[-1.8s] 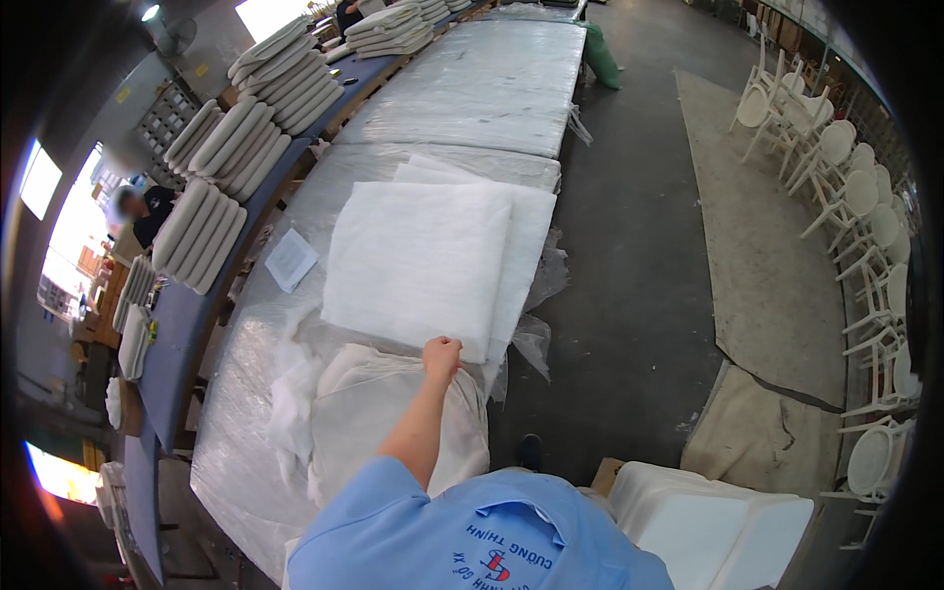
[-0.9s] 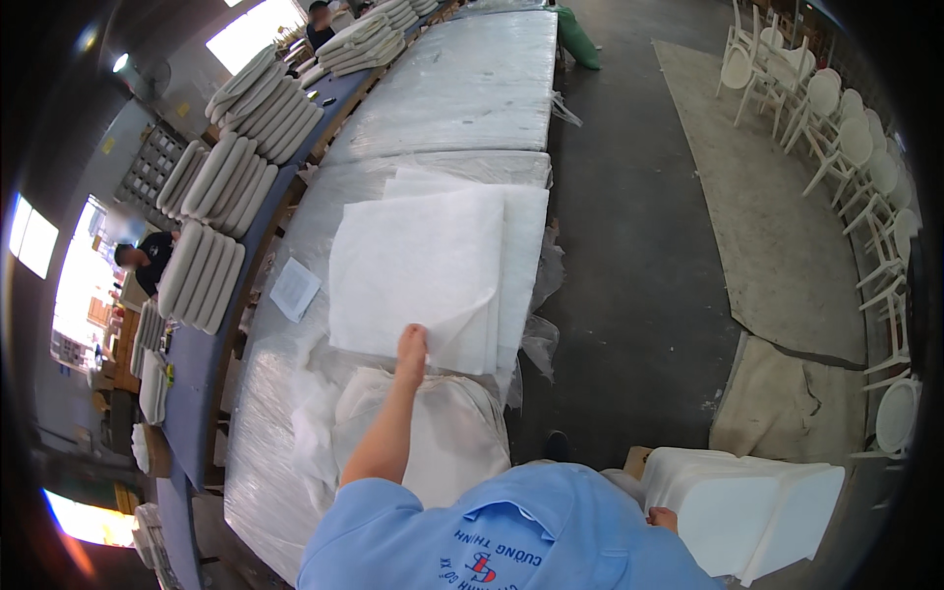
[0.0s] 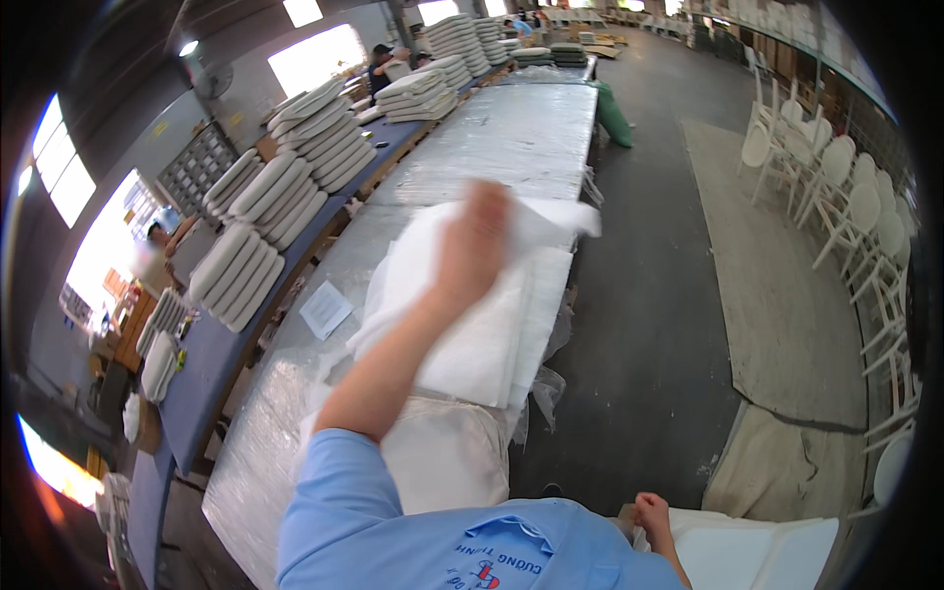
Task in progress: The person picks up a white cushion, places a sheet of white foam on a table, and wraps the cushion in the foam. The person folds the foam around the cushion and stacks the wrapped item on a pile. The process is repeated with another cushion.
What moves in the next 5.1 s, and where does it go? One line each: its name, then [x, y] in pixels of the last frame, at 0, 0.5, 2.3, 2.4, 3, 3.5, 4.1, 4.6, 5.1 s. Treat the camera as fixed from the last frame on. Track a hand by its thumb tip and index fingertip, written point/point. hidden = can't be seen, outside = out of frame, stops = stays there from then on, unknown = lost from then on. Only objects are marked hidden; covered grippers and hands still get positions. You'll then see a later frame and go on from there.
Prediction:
white foam sheet: [443, 263] [668, 467] [219, 583] [218, 589] outside outside outside outside outside
left hand: [499, 212]/[500, 198] [596, 522]/[595, 519] outside outside unknown
right hand: [635, 496]/[636, 492] [659, 389]/[661, 364] [166, 514]/[168, 509] [171, 523]/[172, 518] [171, 550]/[174, 542] [249, 536]/[253, 528] [285, 542]/[295, 535] outside outside

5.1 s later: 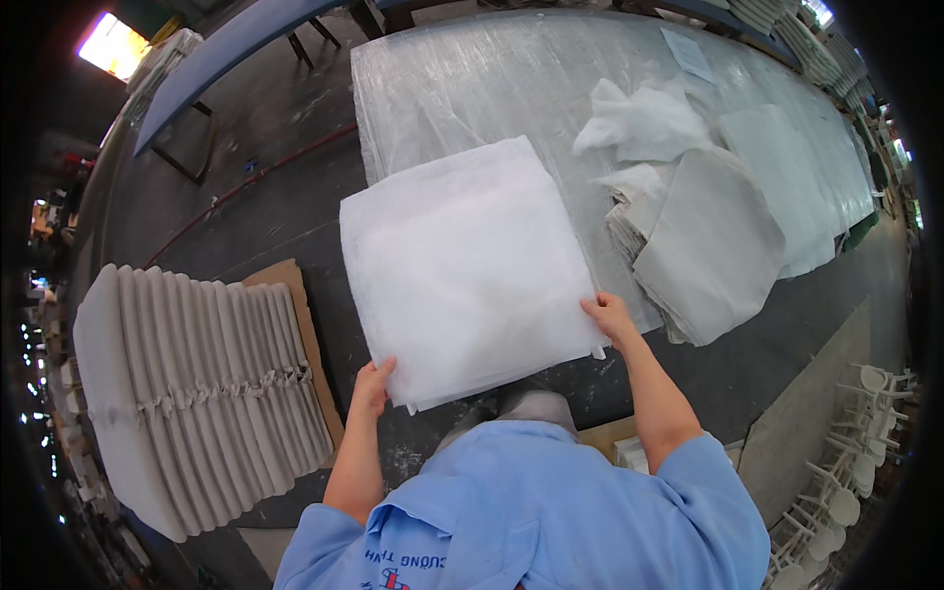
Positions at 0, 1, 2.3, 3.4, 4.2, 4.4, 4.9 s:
left hand: [392, 353]/[396, 353] [406, 342]/[403, 344] [389, 365]/[389, 362] [361, 352]/[361, 348] [376, 299]/[375, 306] [364, 302]/[363, 310] [355, 308]/[356, 314]
right hand: [580, 294]/[581, 304] [574, 278]/[583, 288] [588, 286]/[592, 294] [572, 249]/[584, 243] [556, 233]/[562, 238] [565, 228]/[571, 241] [577, 227]/[583, 237]

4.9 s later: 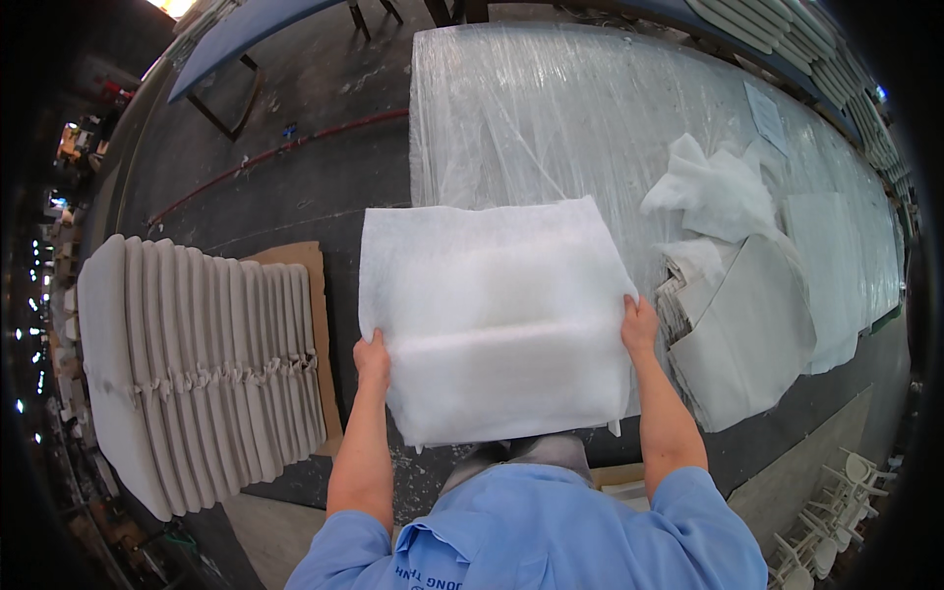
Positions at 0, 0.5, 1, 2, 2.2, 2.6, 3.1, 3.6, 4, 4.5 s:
white foam sheet: [499, 322] [498, 316] [494, 303] [504, 309] [500, 309] [497, 303] [500, 304] [503, 303] [503, 312] [505, 318]
left hand: [378, 327]/[378, 331] [376, 306]/[381, 305] [371, 243]/[368, 248] [383, 250]/[381, 252] [397, 226]/[392, 234] [365, 212]/[366, 219] [341, 226]/[343, 232] [383, 277]/[390, 285] [366, 280]/[373, 285] [419, 404]/[418, 397]
right hand: [627, 293]/[629, 303] [616, 260]/[615, 276] [600, 217]/[605, 233] [608, 222]/[610, 233] [592, 205]/[597, 221] [596, 185]/[601, 195] [617, 190]/[623, 204] [610, 231]/[610, 251] [625, 238]/[627, 256] [607, 371]/[613, 358]

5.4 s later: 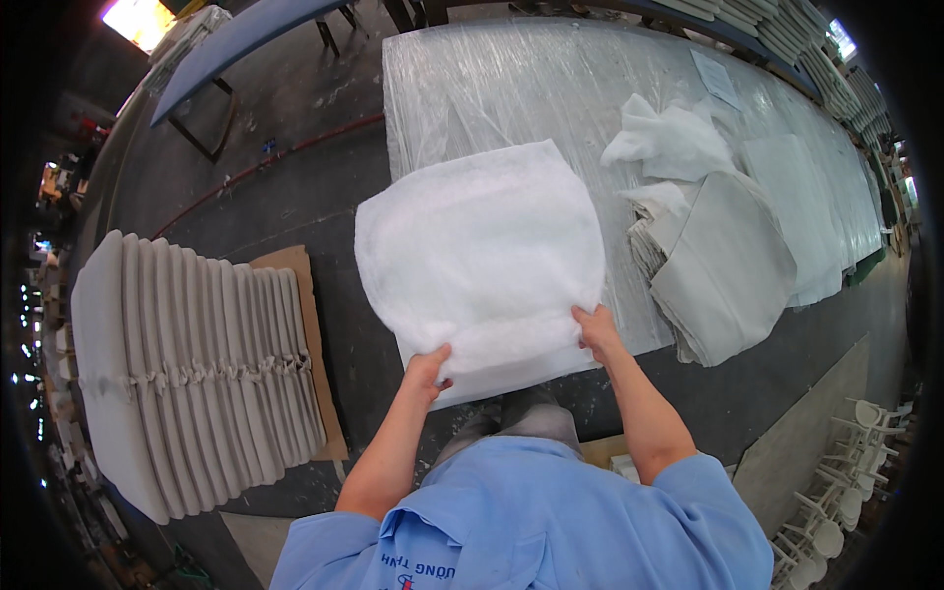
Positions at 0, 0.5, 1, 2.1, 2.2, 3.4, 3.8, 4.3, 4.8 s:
white foam sheet: [484, 258] [493, 269] [490, 275] [495, 277] [496, 277] [498, 278] [495, 277] stops
left hand: [455, 341]/[451, 342] [439, 357]/[439, 352] [408, 354]/[413, 353] [395, 362]/[403, 362] [400, 360]/[407, 361] [414, 360]/[417, 354] [421, 362]/[421, 363] [414, 361]/[413, 364] [397, 352]/[416, 366]
right hand: [575, 308]/[576, 309] [587, 314]/[591, 308] [610, 294]/[607, 297] [621, 303]/[624, 313] [618, 305]/[622, 314] [610, 316]/[607, 323] [607, 307]/[594, 323] [607, 303]/[597, 318] [609, 312]/[597, 331]

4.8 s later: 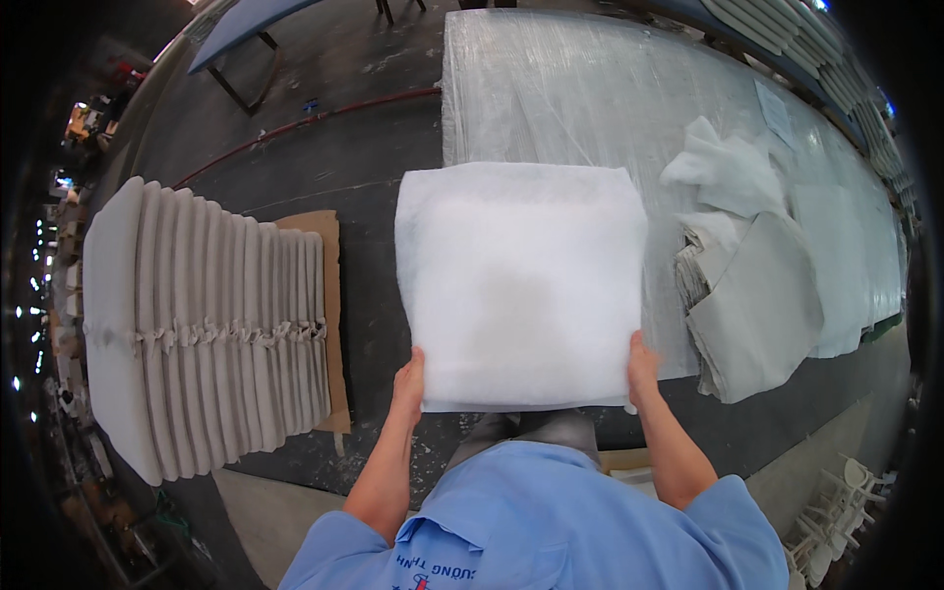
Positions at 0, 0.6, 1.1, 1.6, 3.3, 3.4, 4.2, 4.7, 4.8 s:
left hand: [418, 345]/[434, 360] [410, 345]/[430, 357] [405, 288]/[419, 295] [403, 285]/[411, 289] [415, 283]/[422, 286] [418, 284]/[425, 286] [424, 288]/[425, 296] [405, 276]/[428, 288] [401, 279]/[425, 290]
right hand: [637, 330]/[621, 346] [635, 333]/[621, 360] [638, 274]/[630, 291] [648, 273]/[641, 285] [628, 297]/[631, 297] [628, 298]/[631, 298] [633, 285]/[615, 309] [631, 276]/[608, 293] [636, 280]/[615, 299]

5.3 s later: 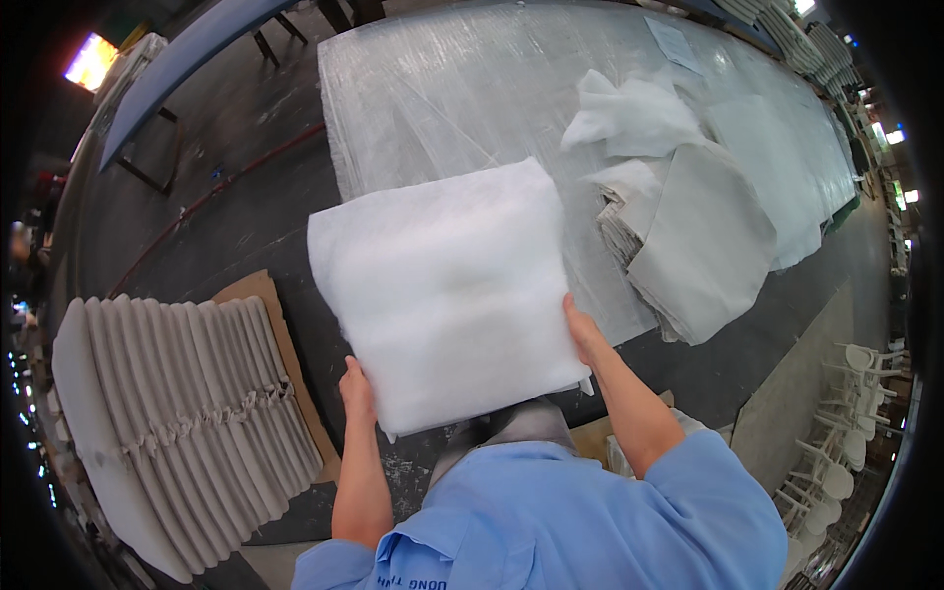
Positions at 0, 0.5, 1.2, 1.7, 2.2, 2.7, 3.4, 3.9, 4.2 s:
left hand: [352, 354]/[373, 358] [365, 380]/[383, 388] [331, 267]/[337, 269] [335, 268]/[339, 275] [331, 267]/[341, 270] [332, 287]/[353, 294] [333, 297]/[346, 299] [343, 322]/[342, 326] [334, 308]/[347, 314]
right hand: [568, 293]/[557, 315] [586, 317]/[574, 338] [543, 207]/[542, 210] [546, 211]/[556, 219] [548, 207]/[559, 222] [550, 222]/[551, 236] [545, 215]/[548, 220] [539, 231]/[538, 241] [531, 217]/[532, 240]

